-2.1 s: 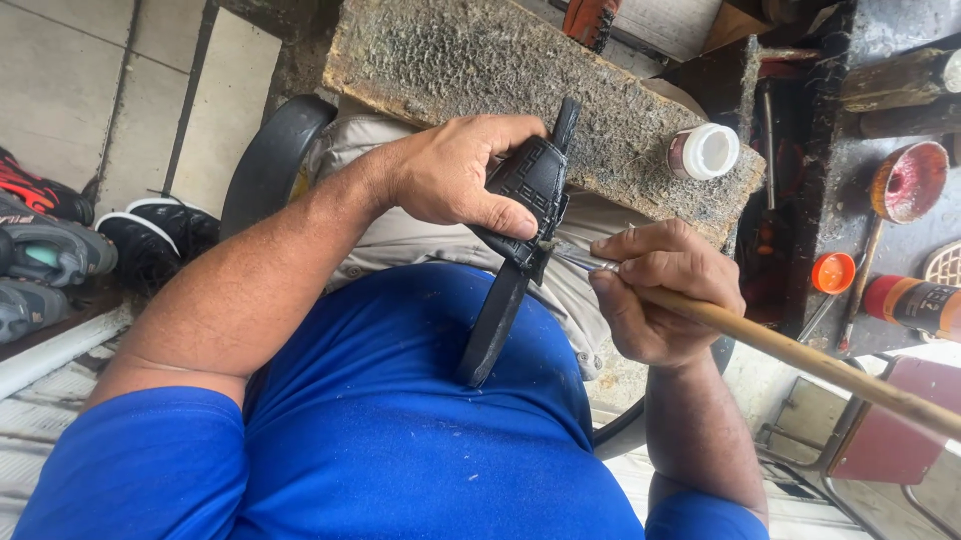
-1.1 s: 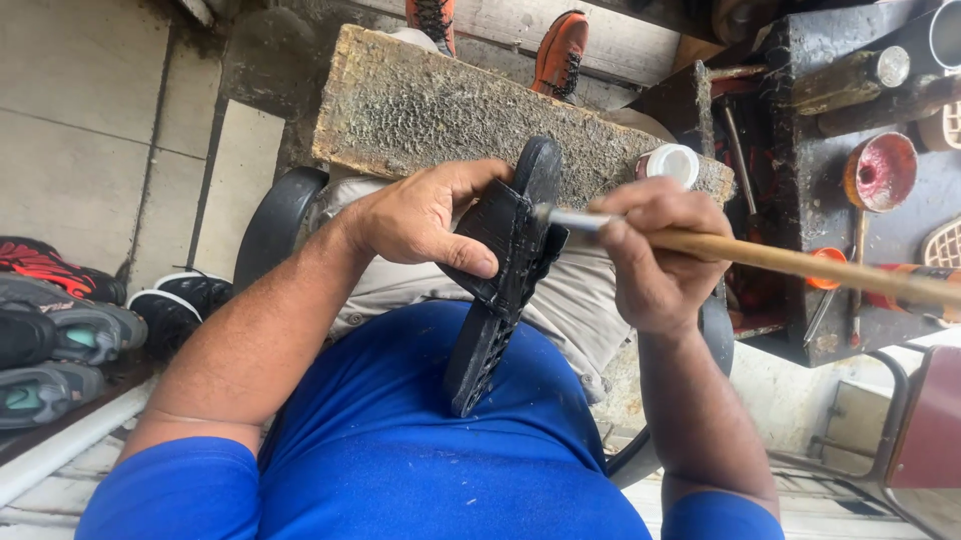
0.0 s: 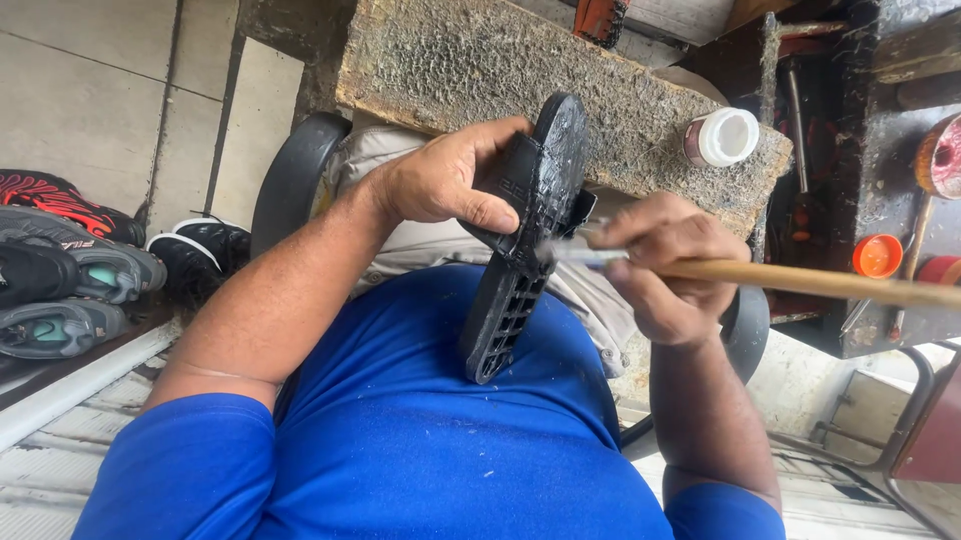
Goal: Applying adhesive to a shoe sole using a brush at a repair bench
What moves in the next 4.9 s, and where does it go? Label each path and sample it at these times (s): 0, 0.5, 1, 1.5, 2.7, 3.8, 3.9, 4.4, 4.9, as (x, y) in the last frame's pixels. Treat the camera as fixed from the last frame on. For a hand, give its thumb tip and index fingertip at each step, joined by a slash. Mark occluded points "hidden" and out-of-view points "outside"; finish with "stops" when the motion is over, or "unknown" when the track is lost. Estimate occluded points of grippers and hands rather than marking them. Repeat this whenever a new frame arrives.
black slide sandal: (529, 237) (526, 242) (525, 244) (529, 243) (551, 251) (513, 231) (515, 229) (505, 216) (510, 227)
long wooden-handled brush: (766, 274) (766, 281) (755, 301) (770, 308) (916, 231) outside (960, 206) (923, 195) (754, 279)
left hand: (513, 237)/(556, 163) (511, 237)/(547, 172) (525, 244)/(555, 176) (532, 243)/(558, 173) (539, 260)/(584, 176) (484, 232)/(509, 183) (494, 240)/(514, 200) (463, 236)/(500, 203) (486, 226)/(505, 221)
right hand: (603, 268)/(634, 272) (570, 282)/(597, 286) (565, 287)/(597, 291) (578, 285)/(618, 289) (682, 164)/(724, 180) (768, 149)/(784, 141) (759, 147)/(776, 140) (831, 149)/(830, 173) (602, 276)/(630, 256)

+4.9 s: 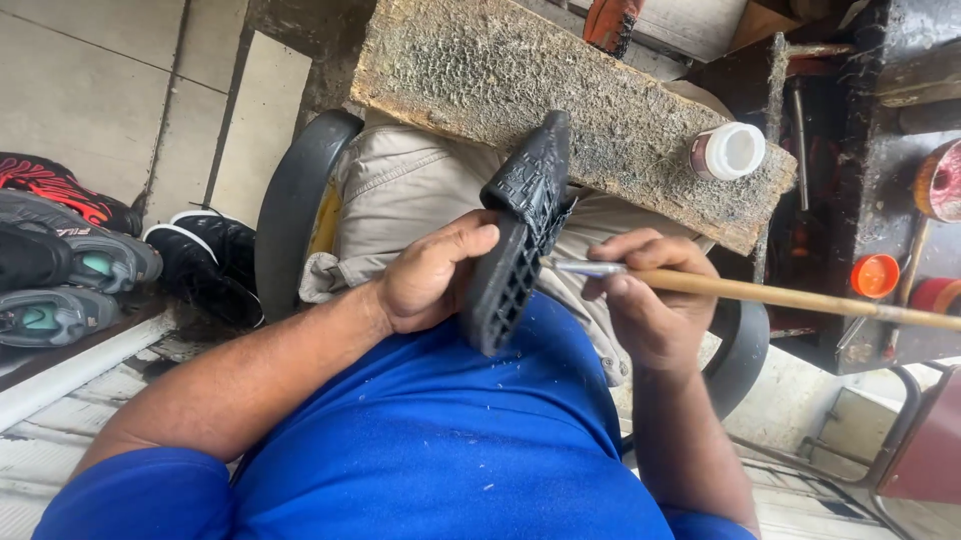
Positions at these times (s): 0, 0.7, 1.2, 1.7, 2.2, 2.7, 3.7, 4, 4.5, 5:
black slide sandal: (521, 233) (584, 190) (595, 174) (609, 183) (595, 171) (608, 182) (596, 218) (595, 226) (601, 238) (597, 239)
long wooden-handled brush: (766, 294) (840, 328) (826, 373) (859, 339) (812, 413) (870, 340) (883, 395) (890, 392) outside outside
left hand: (498, 231)/(517, 225) (563, 241)/(569, 218) (580, 225)/(583, 206) (584, 236)/(589, 215) (575, 213)/(588, 188) (576, 244)/(590, 211) (556, 242)/(584, 219) (543, 247)/(573, 231) (546, 264)/(582, 243) (560, 262)/(587, 239)
right hand: (613, 285)/(642, 267) (674, 271)/(708, 276) (638, 353)/(680, 360) (681, 288)/(727, 293) (646, 355)/(670, 360) (704, 278)/(749, 281) (672, 292)/(701, 335) (681, 282)/(712, 336) (815, 201)/(860, 220) (801, 225)/(843, 252)

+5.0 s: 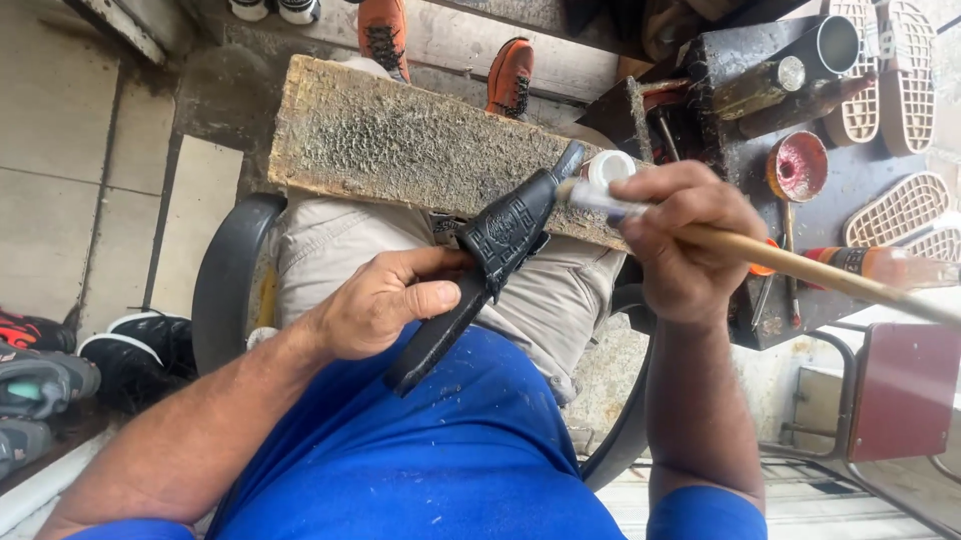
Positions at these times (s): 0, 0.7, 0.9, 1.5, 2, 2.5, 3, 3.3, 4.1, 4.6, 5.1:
black slide sandal: (491, 262) (484, 272) (484, 273) (484, 261) (485, 256) (485, 236) (496, 216) (499, 237) (445, 211) (456, 205) (490, 170)
long wooden-handled brush: (773, 258) (768, 279) (767, 283) (744, 285) (718, 288) (678, 299) (680, 279) (740, 255) (815, 190) (781, 189) (717, 269)
left hand: (461, 287)/(486, 264) (462, 296)/(483, 272) (467, 298)/(488, 271) (467, 281)/(487, 261) (469, 273)/(486, 253) (469, 254)/(486, 235) (471, 240)/(496, 223) (457, 253)/(486, 240) (407, 189)/(452, 212) (426, 197)/(458, 187) (479, 182)/(496, 166)
right hand: (633, 220)/(665, 235) (611, 232)/(637, 249) (603, 235)/(629, 256) (590, 248)/(620, 266) (574, 254)/(602, 267) (528, 282)/(559, 289) (550, 278)/(583, 276) (606, 194)/(640, 217) (645, 174)/(653, 162) (674, 172)/(689, 168) (587, 289)/(617, 261)

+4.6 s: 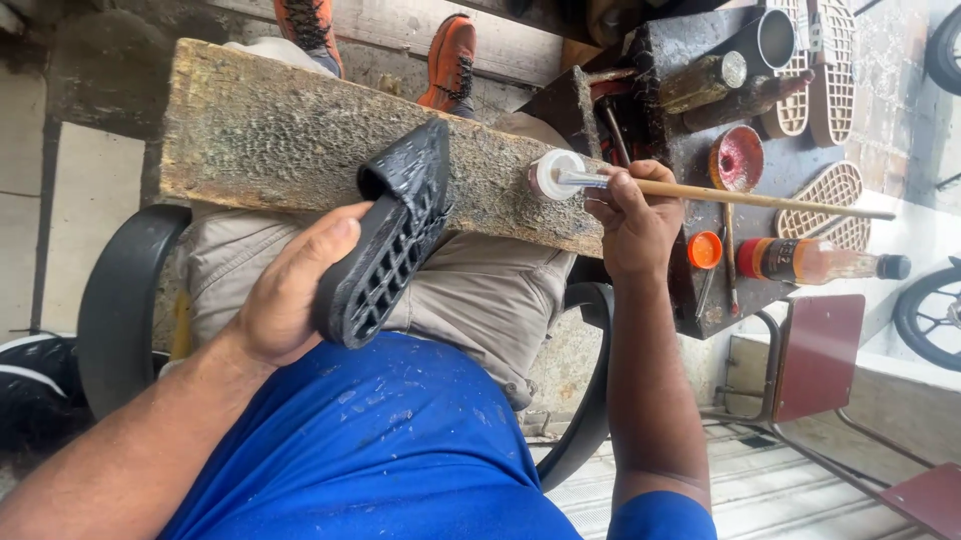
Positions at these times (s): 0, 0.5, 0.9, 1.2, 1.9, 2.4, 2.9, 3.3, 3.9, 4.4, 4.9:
black slide sandal: (389, 229) (424, 198) (425, 198) (429, 195) (450, 206) (465, 210) (445, 197) (444, 200) (453, 210) (467, 222) (468, 235)
long wooden-handled brush: (725, 195) (673, 309) (683, 299) (683, 342) (714, 294) (735, 286) (687, 366) (641, 473) (683, 428) (711, 391) (720, 346)
left hand: (351, 224)/(390, 207) (409, 216)/(431, 189) (411, 216)/(423, 183) (422, 207)/(428, 171) (433, 236)/(452, 196) (445, 284)/(454, 224) (439, 240)/(440, 186) (437, 201)/(447, 179) (405, 215)/(453, 188) (418, 265)/(468, 218) (426, 287)/(459, 241)
right hand: (621, 176)/(637, 171) (538, 330)/(568, 297) (538, 297)/(565, 283) (543, 310)/(572, 303) (566, 274)/(598, 264) (574, 255)/(613, 249) (529, 345)/(573, 334) (504, 399)/(540, 401) (492, 349)/(538, 374) (550, 321)/(599, 307) (553, 301)/(601, 301)

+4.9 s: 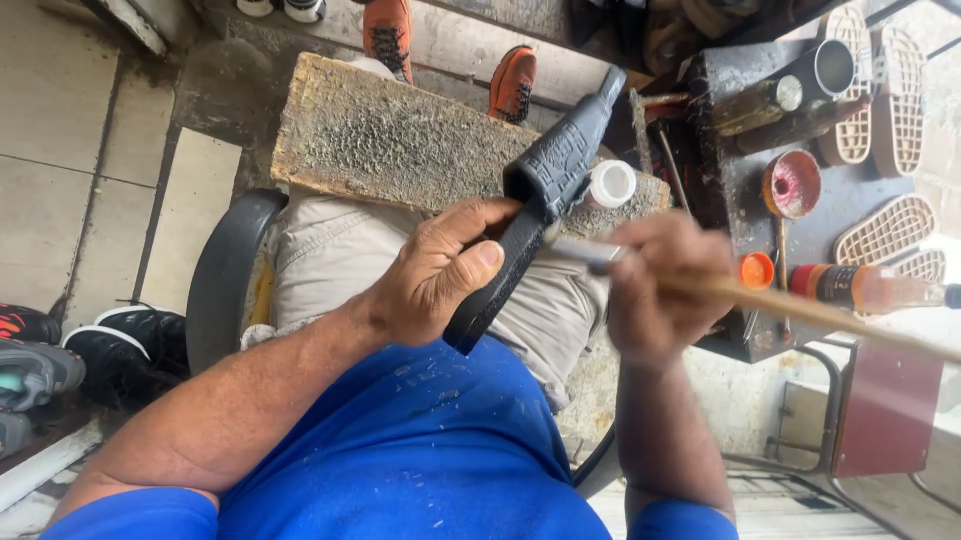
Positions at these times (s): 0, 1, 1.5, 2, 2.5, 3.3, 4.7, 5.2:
black slide sandal: (538, 202) (440, 202) (459, 185) (510, 208) (513, 258) (516, 258) (455, 265) (450, 272)
long wooden-handled brush: (766, 301) (817, 216) (798, 206) (817, 278) (850, 279) (854, 236) (734, 361) (744, 323)
left hand: (499, 243)/(528, 210) (311, 169)/(417, 172) (423, 254)/(417, 142) (501, 299)/(511, 169) (503, 332)/(522, 196) (504, 324)/(536, 196) (531, 142)/(524, 185) (520, 154)/(513, 200)
right hand: (611, 257)/(654, 265) (654, 189)/(660, 181) (669, 181)/(683, 179) (809, 260)/(727, 260) (673, 265)/(704, 240) (672, 229)/(726, 209) (552, 270)/(588, 289) (566, 252)/(600, 272)

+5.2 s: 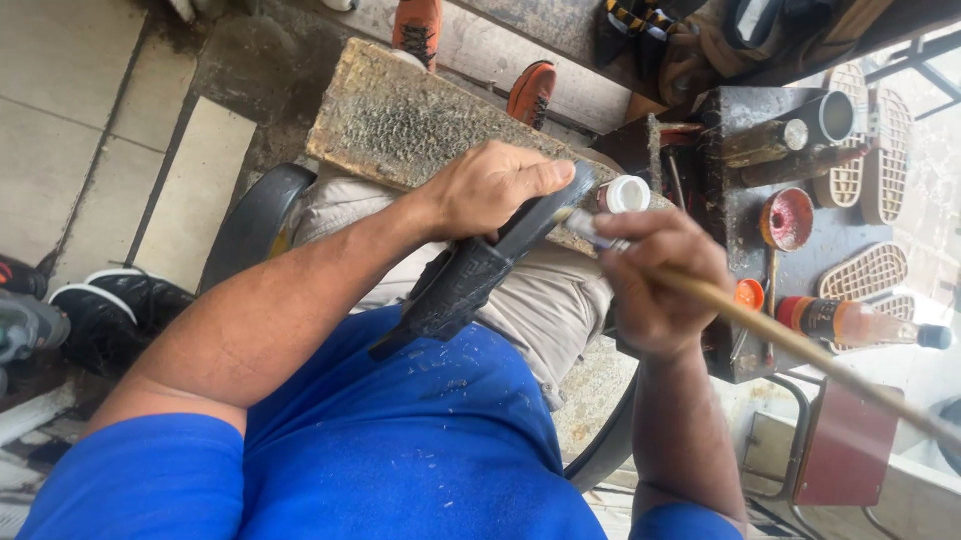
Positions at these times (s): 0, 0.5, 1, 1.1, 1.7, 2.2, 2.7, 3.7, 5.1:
black slide sandal: (480, 261) (484, 255) (481, 248) (489, 255) (481, 256) (489, 246) (500, 119) (453, 239) (522, 199)
long wooden-handled brush: (763, 326) (774, 315) (752, 318) (777, 278) (753, 315) (716, 313) (810, 263) (726, 291) (654, 359)
left hand: (564, 158)/(547, 201) (568, 154)/(553, 206) (536, 140)/(542, 183) (536, 145)/(544, 185) (528, 160)/(536, 196) (538, 153)/(552, 188) (440, 133)/(461, 50) (364, 208)/(435, 229) (436, 216)/(500, 198)
right hand: (603, 250)/(633, 271) (578, 261)/(616, 275) (550, 281)/(579, 297) (635, 211)/(663, 234) (567, 255)/(589, 286) (528, 267)/(552, 288) (693, 222)/(703, 211) (689, 254)/(689, 262) (553, 285)/(574, 312)

